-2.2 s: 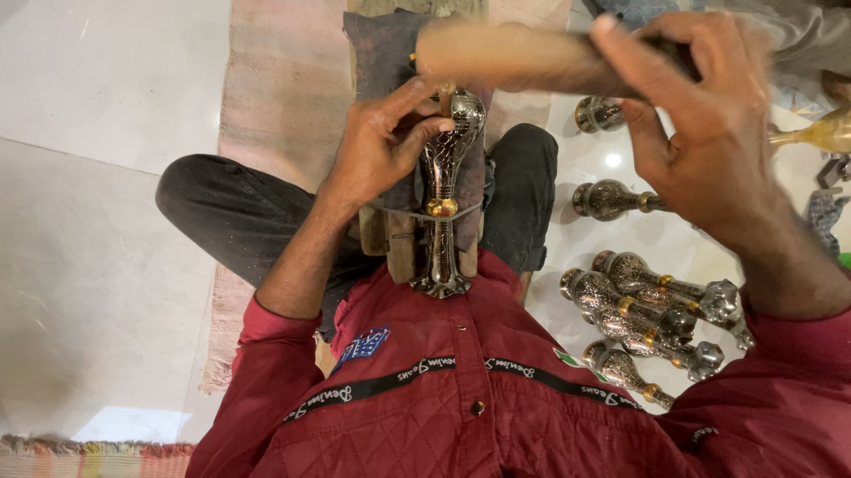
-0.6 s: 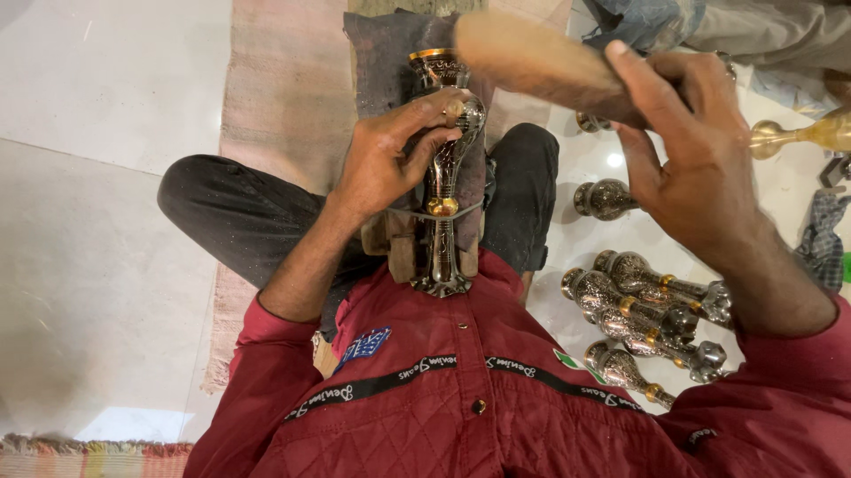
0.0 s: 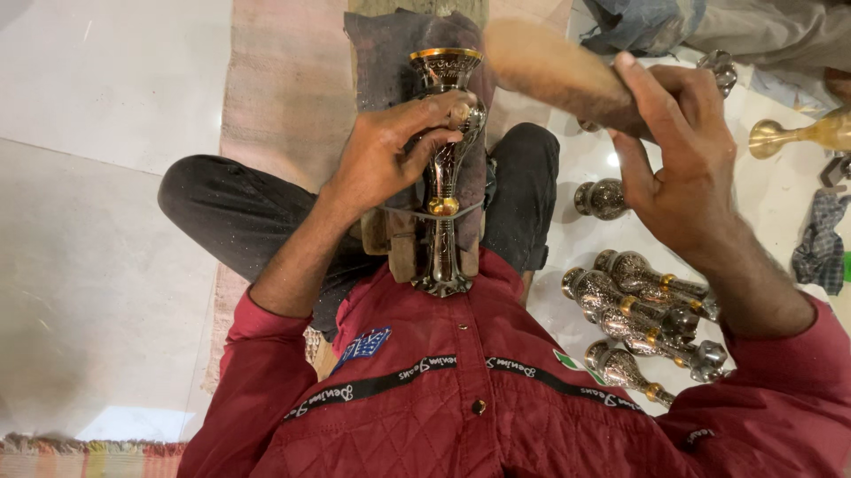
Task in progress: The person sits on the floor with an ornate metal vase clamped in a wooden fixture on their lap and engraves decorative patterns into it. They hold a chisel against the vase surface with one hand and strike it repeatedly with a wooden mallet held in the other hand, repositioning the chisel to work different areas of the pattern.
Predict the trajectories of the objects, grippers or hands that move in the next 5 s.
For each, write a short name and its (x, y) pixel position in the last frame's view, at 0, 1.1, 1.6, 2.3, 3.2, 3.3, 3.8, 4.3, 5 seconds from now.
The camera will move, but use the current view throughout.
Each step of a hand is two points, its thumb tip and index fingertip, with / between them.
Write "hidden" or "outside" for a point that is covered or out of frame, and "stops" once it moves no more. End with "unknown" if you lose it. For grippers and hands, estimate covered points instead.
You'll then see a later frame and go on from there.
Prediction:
wooden mallet stick: (585, 86) (585, 115) (562, 130) (585, 110) (621, 96) (585, 119) (624, 108) (589, 123) (599, 127)
small engraving chisel: (457, 116) (454, 119) (466, 102) (476, 107) (473, 112) (466, 118) (472, 114) (466, 121) (476, 121)
left hand: (446, 138)/(462, 104) (455, 137)/(471, 105) (456, 125)/(479, 84) (459, 127)/(484, 82) (443, 128)/(476, 91) (447, 129)/(473, 92) (449, 132)/(481, 95) (456, 135)/(481, 104) (456, 136)/(485, 109)
right hand: (630, 132)/(605, 81) (638, 143)/(620, 101) (588, 164)/(579, 112) (623, 147)/(627, 96) (617, 151)/(634, 93) (625, 152)/(621, 102) (618, 153)/(622, 100) (633, 157)/(636, 106) (626, 158)/(632, 112)

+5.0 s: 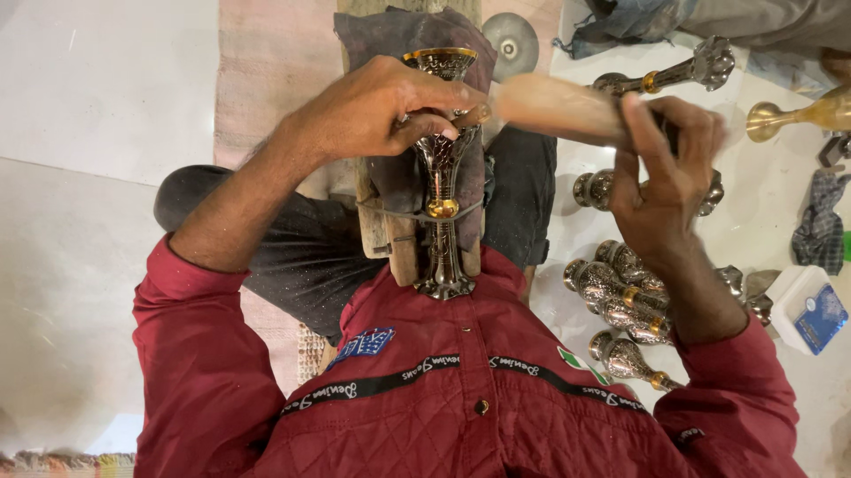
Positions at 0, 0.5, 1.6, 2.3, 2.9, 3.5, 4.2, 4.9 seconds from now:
wooden mallet stick: (596, 117) (642, 129) (590, 87) (552, 47) (555, 50) (540, 80) (531, 54) (511, 69)
small engraving chisel: (472, 117) (473, 117) (415, 105) (412, 104) (413, 107) (391, 119) (396, 130) hidden
left hand: (452, 133)/(481, 104) (451, 136)/(480, 104) (424, 120)/(413, 87) (426, 119)/(414, 87) (427, 116)/(425, 90) (411, 127)/(391, 102) (413, 126)/(394, 110) (413, 129)/(401, 111)
right hand: (625, 147)/(629, 100) (621, 149)/(644, 108) (610, 111)/(569, 75) (648, 76)/(578, 33) (611, 71)/(560, 14) (577, 106)/(533, 59) (575, 69)/(511, 49) (585, 74)/(527, 33)

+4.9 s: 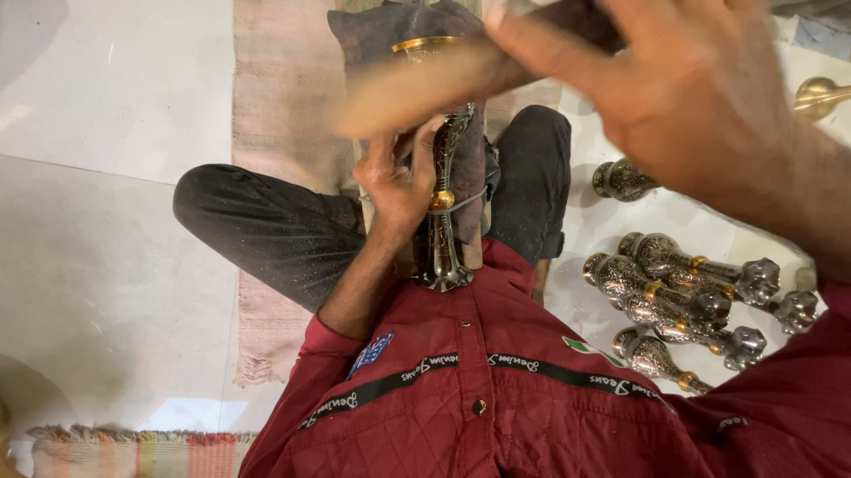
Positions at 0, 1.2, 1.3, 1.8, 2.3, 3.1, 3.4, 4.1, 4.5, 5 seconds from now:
wooden mallet stick: (519, 56) (545, 47) (539, 30) (548, 44) (537, 46) (580, 32) (531, 62) (541, 62) (546, 61) (525, 72)
small engraving chisel: hidden hidden (426, 109) (428, 106) (430, 103) (412, 127) hidden hidden hidden hidden
left hand: (430, 123)/(417, 105) (431, 123)/(424, 101) (431, 124)/(424, 95) (434, 123)/(434, 98) (435, 120)/(434, 88) (429, 123)/(407, 104) (428, 129)/(413, 114) (430, 130)/(418, 115) (432, 133)/(422, 119) (426, 135)/(427, 120)
right hand: (599, 57)/(532, 18) (635, 47)/(548, 21) (635, 43)/(550, 18) (629, 58)/outside (641, 78)/(582, 23) (600, 74)/(547, 36) (568, 80)/(513, 57) (597, 79)/(535, 59) (613, 78)/(542, 60) (601, 71)/(540, 41)

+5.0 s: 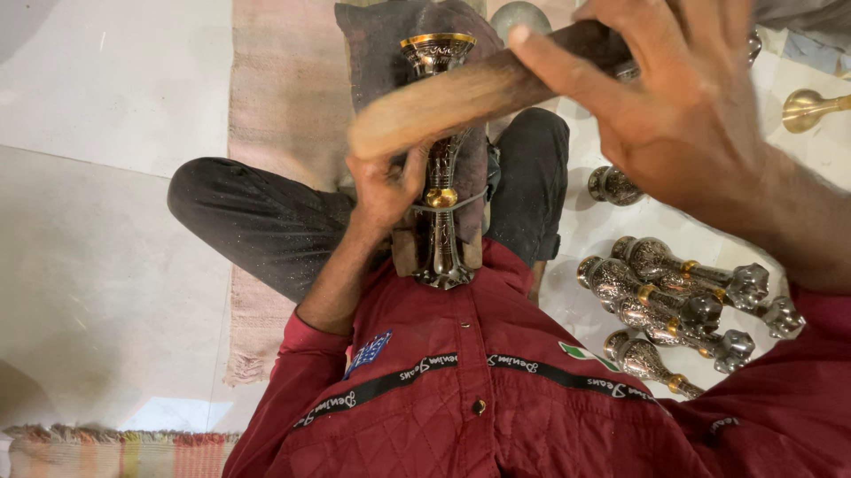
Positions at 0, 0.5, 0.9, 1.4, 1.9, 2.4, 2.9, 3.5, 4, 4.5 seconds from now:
wooden mallet stick: (525, 74) (519, 69) (537, 67) (549, 74) (536, 100) (592, 71) (542, 100) (634, 57) (665, 54) (627, 81)
small engraving chisel: hidden hidden hidden hidden (452, 110) (464, 111) (469, 111) (475, 113) stops
left hand: (423, 135)/(424, 120) (427, 131)/(424, 117) (431, 133)/(436, 115) (436, 135)/(438, 114) (449, 131)/(458, 103) (451, 132)/(469, 99) (448, 135)/(465, 122) (461, 132)/(479, 97) stops
right hand: (599, 77)/(541, 44) (584, 56)/(520, 23) (586, 71)/(534, 39) (599, 86)/(552, 32) (560, 149)/(563, 87) (598, 122)/(625, 48) (589, 136)/(585, 78) (583, 122)/(599, 72) (600, 114)/(643, 54) (590, 137)/(612, 81)

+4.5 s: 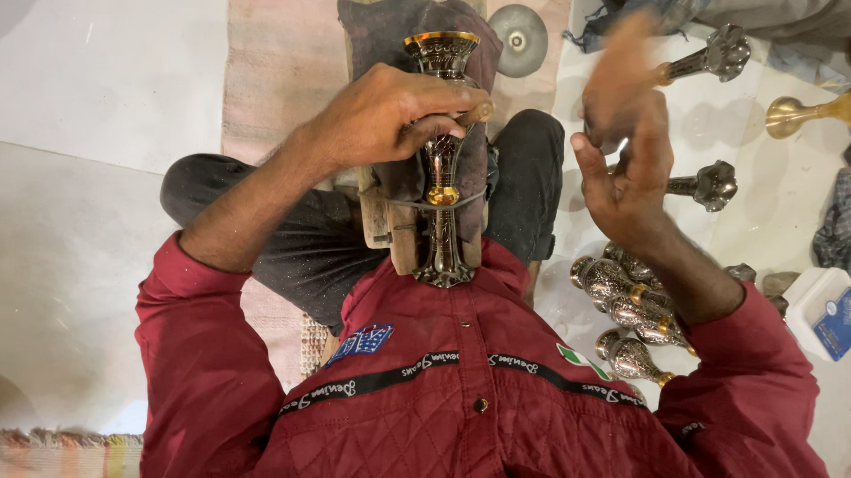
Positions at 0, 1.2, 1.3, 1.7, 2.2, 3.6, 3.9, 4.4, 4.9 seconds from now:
wooden mallet stick: (618, 86) (570, 135) (575, 119) (628, 86) (558, 103) (478, 56) (489, 69) (497, 74) (513, 123)
small engraving chisel: (475, 114) (466, 124) (474, 118) (467, 109) (453, 98) (411, 19) (417, 25) (430, 45) (481, 110)
left hand: (456, 133)/(479, 99) (454, 133)/(487, 108) (452, 132)/(481, 111) (447, 126)/(475, 85) (449, 117)/(453, 96) (444, 22)/outside (447, 37)/outside (450, 68)/(441, 29) (460, 132)/(490, 94)
right hand: (581, 140)/(604, 86) (610, 166)/(630, 122) (605, 165)/(611, 116) (610, 140)/(648, 84) (597, 154)/(598, 98) (446, 139)/(465, 94) (449, 145)/(464, 91) (478, 145)/(484, 133) (522, 171)/(549, 157)

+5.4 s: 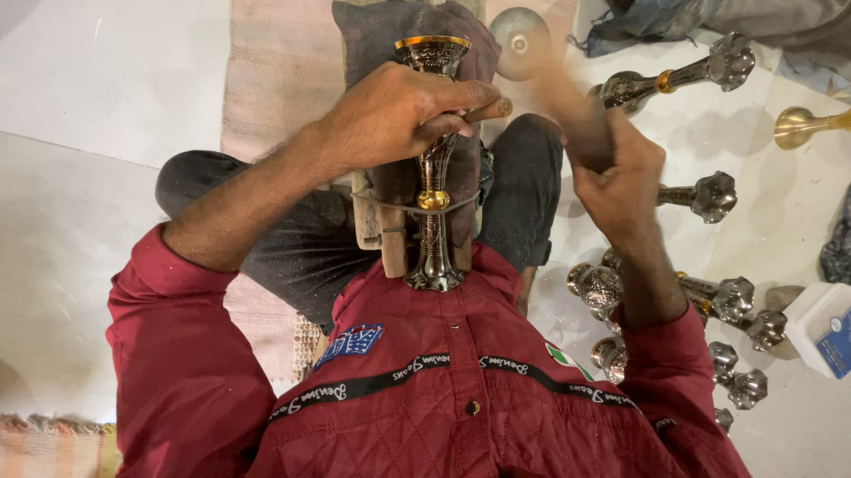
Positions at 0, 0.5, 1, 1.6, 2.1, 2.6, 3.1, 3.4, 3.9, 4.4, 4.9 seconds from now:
wooden mallet stick: (569, 106) (552, 103) (565, 95) (650, 105) (583, 128) (576, 136) (580, 143) (599, 147) (525, 139) (551, 88) (505, 66)
small engraving chisel: (487, 110) (489, 112) (497, 112) (501, 118) (503, 121) (501, 126) (501, 127) (506, 127) (457, 86) (436, 88) (435, 95)
left hand: (463, 134)/(497, 96) (463, 131)/(494, 98) (475, 134)/(517, 98) (473, 140)/(515, 107) (475, 141)/(520, 106) (475, 142)/(520, 112) (472, 137)/(523, 111) (470, 134)/(518, 112) (446, 113)/(469, 65) (433, 113)/(439, 62) (432, 114)/(436, 80)
right hand: (572, 140)/(589, 140) (572, 138)/(583, 127) (570, 136)/(580, 120) (568, 152)/(572, 135) (576, 153)/(590, 138) (577, 154)/(595, 152) (587, 165)/(600, 157) (583, 174)/(597, 165) (541, 192)/(573, 138) (591, 135)/(587, 70) (579, 119)/(560, 52)

